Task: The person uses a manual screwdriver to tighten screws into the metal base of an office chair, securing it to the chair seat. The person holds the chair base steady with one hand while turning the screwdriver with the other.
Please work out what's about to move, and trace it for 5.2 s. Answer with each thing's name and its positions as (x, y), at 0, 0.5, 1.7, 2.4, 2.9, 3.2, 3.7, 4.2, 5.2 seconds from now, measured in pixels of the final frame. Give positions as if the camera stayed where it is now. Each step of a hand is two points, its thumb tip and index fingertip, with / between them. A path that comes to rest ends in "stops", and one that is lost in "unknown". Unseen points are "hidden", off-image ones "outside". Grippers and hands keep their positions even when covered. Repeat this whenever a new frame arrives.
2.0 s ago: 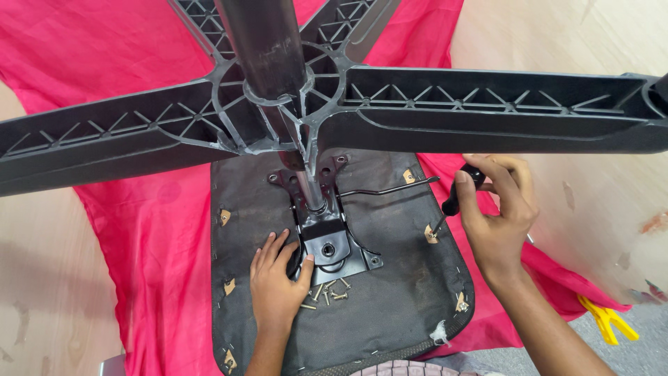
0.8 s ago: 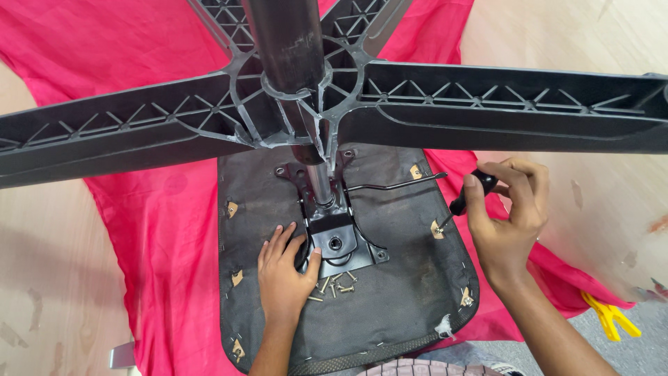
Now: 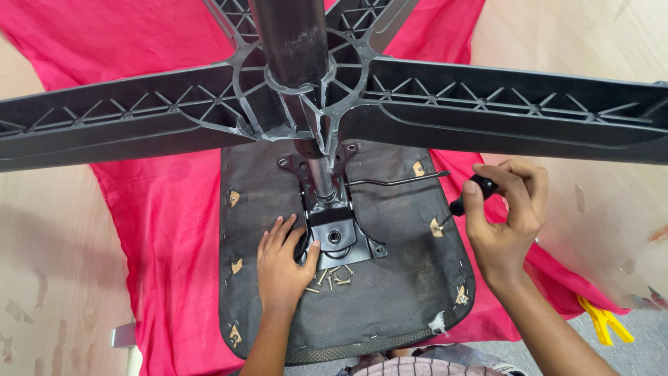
black-handled screwdriver: (462, 203) (457, 203) (461, 199) (466, 197) (464, 198) (465, 197) (470, 193) (470, 191) (471, 198)
right hand: (472, 179)/(479, 167) (460, 178)/(474, 166) (469, 180)/(478, 169) (482, 180)/(489, 163) (465, 183)/(482, 164) (471, 182)/(485, 159) (472, 177)/(489, 159) (478, 172)/(489, 153) (475, 184)/(488, 159)

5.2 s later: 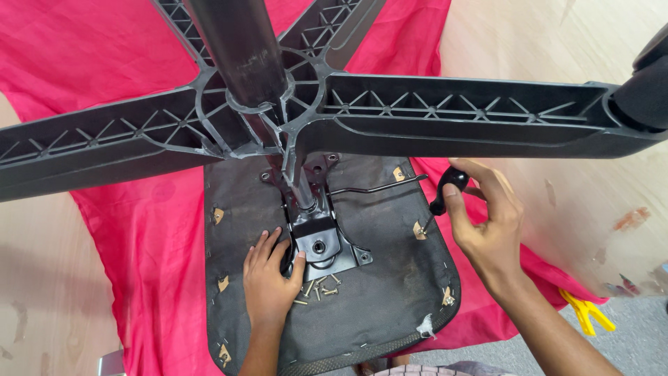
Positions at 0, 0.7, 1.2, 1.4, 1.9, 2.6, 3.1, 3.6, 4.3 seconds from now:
black-handled screwdriver: (441, 201) (441, 194) (454, 201) (454, 229) (436, 226) hidden hidden (345, 273) (385, 220)
small metal screw: (422, 231) (420, 225) (415, 226) (417, 227) (417, 227) (414, 221) (398, 222) (336, 295) (340, 294)
right hand: (445, 187)/(455, 162) (451, 185)/(456, 163) (488, 177)/(483, 167) (461, 171)/(450, 177) (409, 238)/(428, 233) (412, 222)/(425, 220) (399, 227)/(405, 221) (340, 300)/(339, 290) (364, 218)/(368, 200)

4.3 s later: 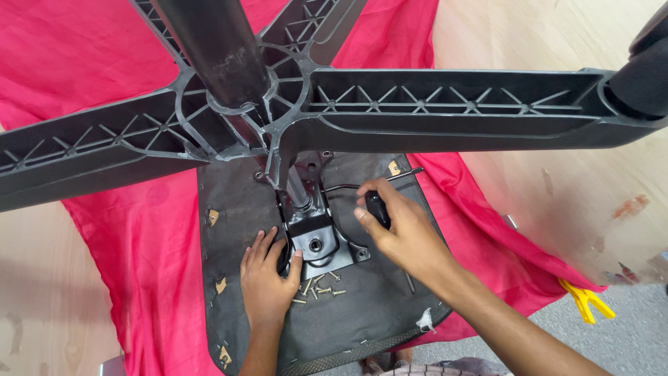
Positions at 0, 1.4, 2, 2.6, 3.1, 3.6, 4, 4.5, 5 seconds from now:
black-handled screwdriver: (380, 216) (458, 211) (474, 245) (487, 251) (491, 252) (491, 256) (487, 263) (478, 280) (475, 276)
right hand: (358, 215)/(363, 196) (450, 196)/(471, 165) (465, 227)/(482, 199) (484, 232)/(507, 205) (492, 233)/(516, 206) (492, 238)/(516, 212) (481, 250)/(510, 223) (484, 273)/(496, 258) (485, 261)/(487, 248)

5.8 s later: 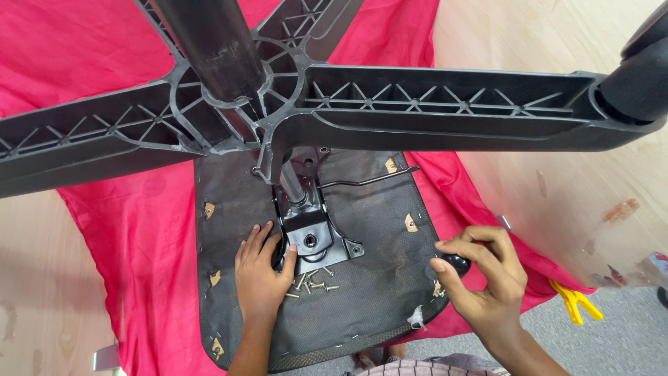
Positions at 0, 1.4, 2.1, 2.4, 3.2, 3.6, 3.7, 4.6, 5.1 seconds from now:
black-handled screwdriver: (451, 267) (467, 264) (461, 268) (455, 269) (456, 267) (450, 269) (455, 268) (460, 268) (460, 266)
right hand: (440, 256)/(445, 239) (475, 250)/(487, 233) (457, 261)/(467, 242) (447, 259)/(451, 242) (449, 264)/(464, 248) (455, 266)/(462, 246) (445, 263)/(458, 246) (455, 259)/(468, 238) (470, 263)/(467, 241)

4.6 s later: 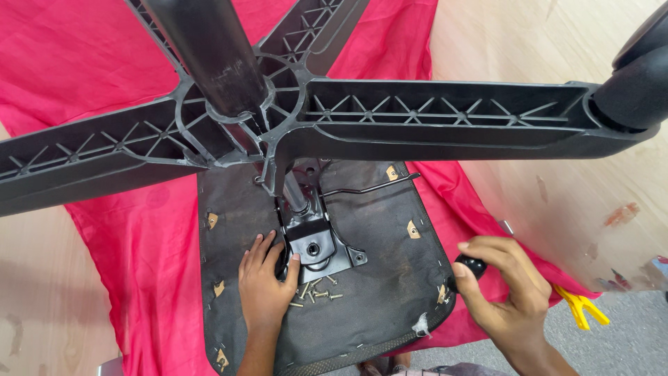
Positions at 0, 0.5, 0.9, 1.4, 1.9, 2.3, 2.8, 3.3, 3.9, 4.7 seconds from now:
right hand: (458, 263)/(470, 242) (473, 267)/(469, 246) (475, 266)/(470, 248) (467, 267)/(471, 250) (460, 265)/(465, 250) (460, 268)/(464, 252) (460, 267)/(471, 250) (477, 265)/(473, 245) (464, 263)/(466, 242) (463, 264)/(471, 244)

